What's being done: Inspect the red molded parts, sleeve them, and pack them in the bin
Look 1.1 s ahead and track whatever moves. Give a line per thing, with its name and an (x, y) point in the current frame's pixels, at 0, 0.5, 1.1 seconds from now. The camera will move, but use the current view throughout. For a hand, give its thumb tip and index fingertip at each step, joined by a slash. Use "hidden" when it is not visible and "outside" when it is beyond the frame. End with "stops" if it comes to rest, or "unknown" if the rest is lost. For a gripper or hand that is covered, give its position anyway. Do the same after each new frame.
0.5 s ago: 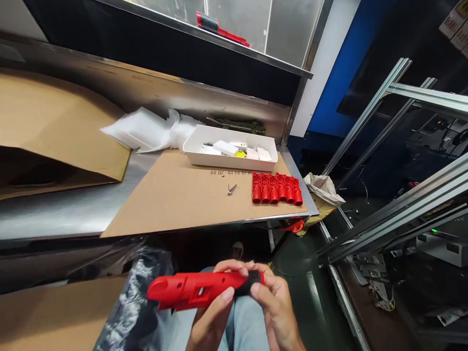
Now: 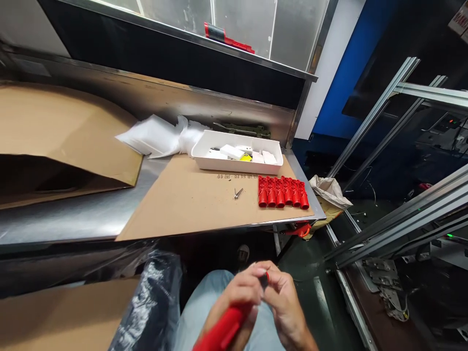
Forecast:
red molded housing with black grip: (230, 321) (195, 290) (193, 284)
left hand: (256, 305)/(258, 308) (222, 281)/(217, 278) (195, 285)/(200, 267)
right hand: (255, 291)/(248, 288) (250, 288)/(245, 284) (215, 309)/(209, 285)

